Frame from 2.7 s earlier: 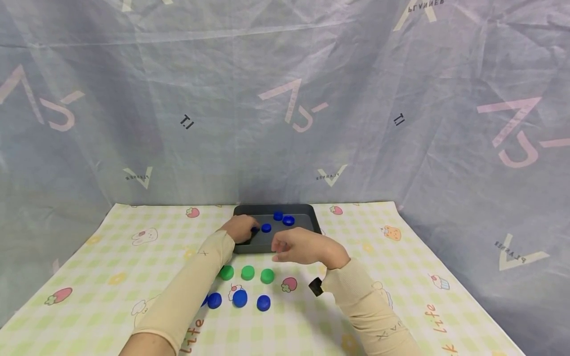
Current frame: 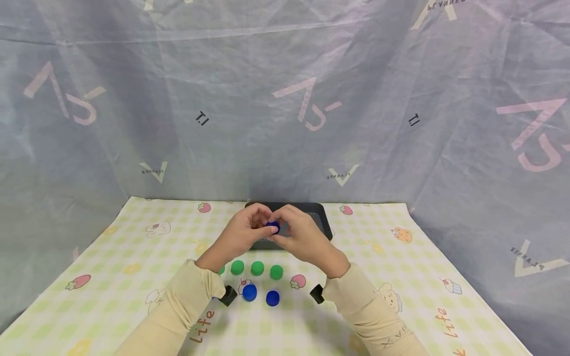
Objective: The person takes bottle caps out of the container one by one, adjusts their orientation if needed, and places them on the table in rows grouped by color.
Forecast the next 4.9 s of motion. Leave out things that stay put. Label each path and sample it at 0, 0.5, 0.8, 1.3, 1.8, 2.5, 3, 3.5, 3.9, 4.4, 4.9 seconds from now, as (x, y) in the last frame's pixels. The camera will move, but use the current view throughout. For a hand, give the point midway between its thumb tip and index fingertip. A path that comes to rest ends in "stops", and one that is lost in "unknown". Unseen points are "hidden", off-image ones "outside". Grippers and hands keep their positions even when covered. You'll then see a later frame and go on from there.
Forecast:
small blue bottle cap: (273, 226) (288, 266) (290, 291) (294, 295) stops
left hand: (275, 224) (261, 213) (256, 214) (258, 218) (256, 219) (278, 241) (272, 211) (259, 225) (253, 233) (253, 238) (256, 231)
right hand: (270, 232) (287, 269) (293, 292) (293, 298) (291, 292) (288, 271) (281, 260) (278, 263) (276, 266) stops

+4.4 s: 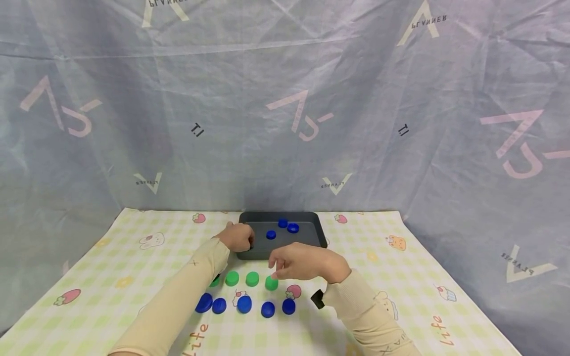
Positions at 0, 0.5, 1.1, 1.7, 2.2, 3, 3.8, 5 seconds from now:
green bottle cap: (247, 244) (250, 241) (254, 234) (270, 211) (272, 226) (274, 233) (286, 269) (288, 286)
left hand: (249, 247) (251, 240) (256, 232) (273, 207) (277, 221) (273, 231) (261, 229) (261, 228)
right hand: (271, 276) (273, 275) (278, 271) (283, 227) (278, 222) (275, 231) (285, 271) (288, 287)

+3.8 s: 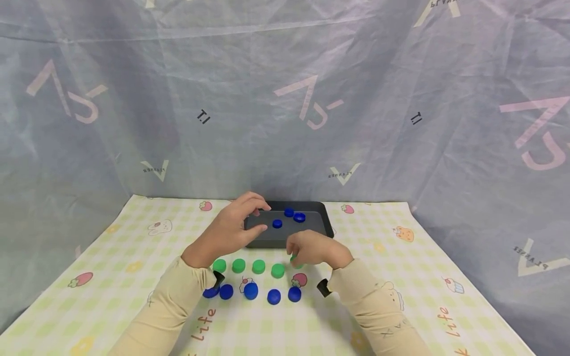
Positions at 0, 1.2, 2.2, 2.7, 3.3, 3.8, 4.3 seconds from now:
green bottle cap: (293, 260) (295, 276) stops
small blue bottle cap: (277, 223) (277, 223) (277, 223) (277, 223) (283, 227) (285, 213) (287, 185)
left hand: (268, 221) (268, 219) (286, 178) (287, 211) (282, 229) (286, 215) (293, 187)
right hand: (292, 262) (294, 277) (294, 254) (295, 250) (295, 253) (294, 251) (296, 241)

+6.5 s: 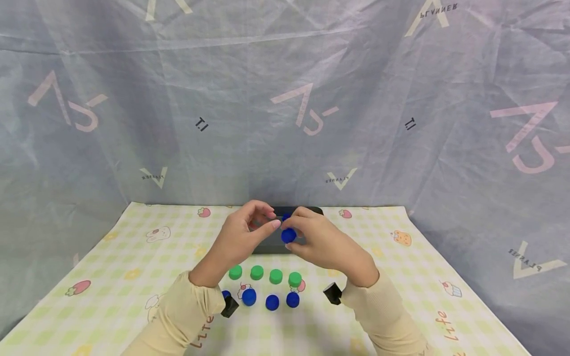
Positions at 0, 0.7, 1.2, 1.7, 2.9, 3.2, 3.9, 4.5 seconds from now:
small blue bottle cap: (289, 235) (303, 280) (309, 298) stops
left hand: (277, 219) (266, 215) (266, 216) (271, 217) (300, 216) (294, 228) (296, 231) (296, 233)
right hand: (285, 239) (305, 285) (310, 301) (308, 291) (298, 242) (296, 248) stops

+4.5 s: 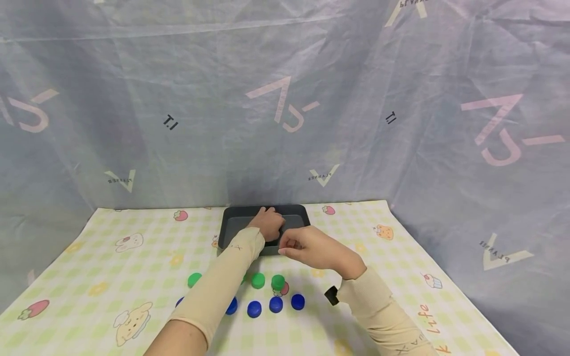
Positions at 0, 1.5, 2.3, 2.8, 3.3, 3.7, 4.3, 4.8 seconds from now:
large blue bottle cap: hidden (288, 201) (277, 234) (282, 242) (313, 292) (313, 298) stops
left hand: (279, 233) (289, 211) (282, 248) (266, 246) (247, 234) (241, 231) (243, 233) (276, 189)
right hand: (281, 255) (301, 215) (281, 233) (284, 242) (312, 292) (315, 298) (311, 299) (301, 281)

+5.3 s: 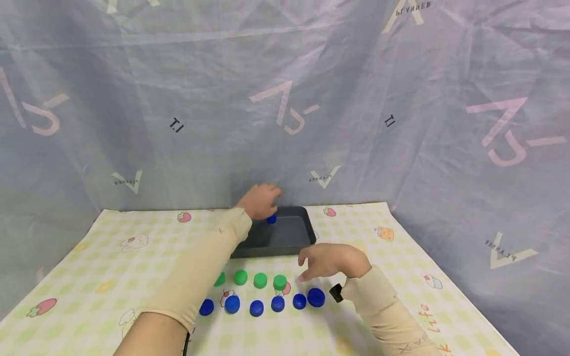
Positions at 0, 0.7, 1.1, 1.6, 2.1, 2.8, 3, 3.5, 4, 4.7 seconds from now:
small blue bottle cap: (272, 220) hidden hidden hidden hidden (288, 205) (279, 221) (269, 252) (296, 261) (335, 294)
left hand: (279, 201) (277, 225) (280, 229) (278, 230) (278, 226) (288, 211) (275, 229) (263, 261) (250, 243) (226, 235)
right hand: (300, 276) (300, 277) (301, 276) (301, 277) (300, 276) (300, 222) (289, 228) (265, 257) (295, 267) (334, 291)

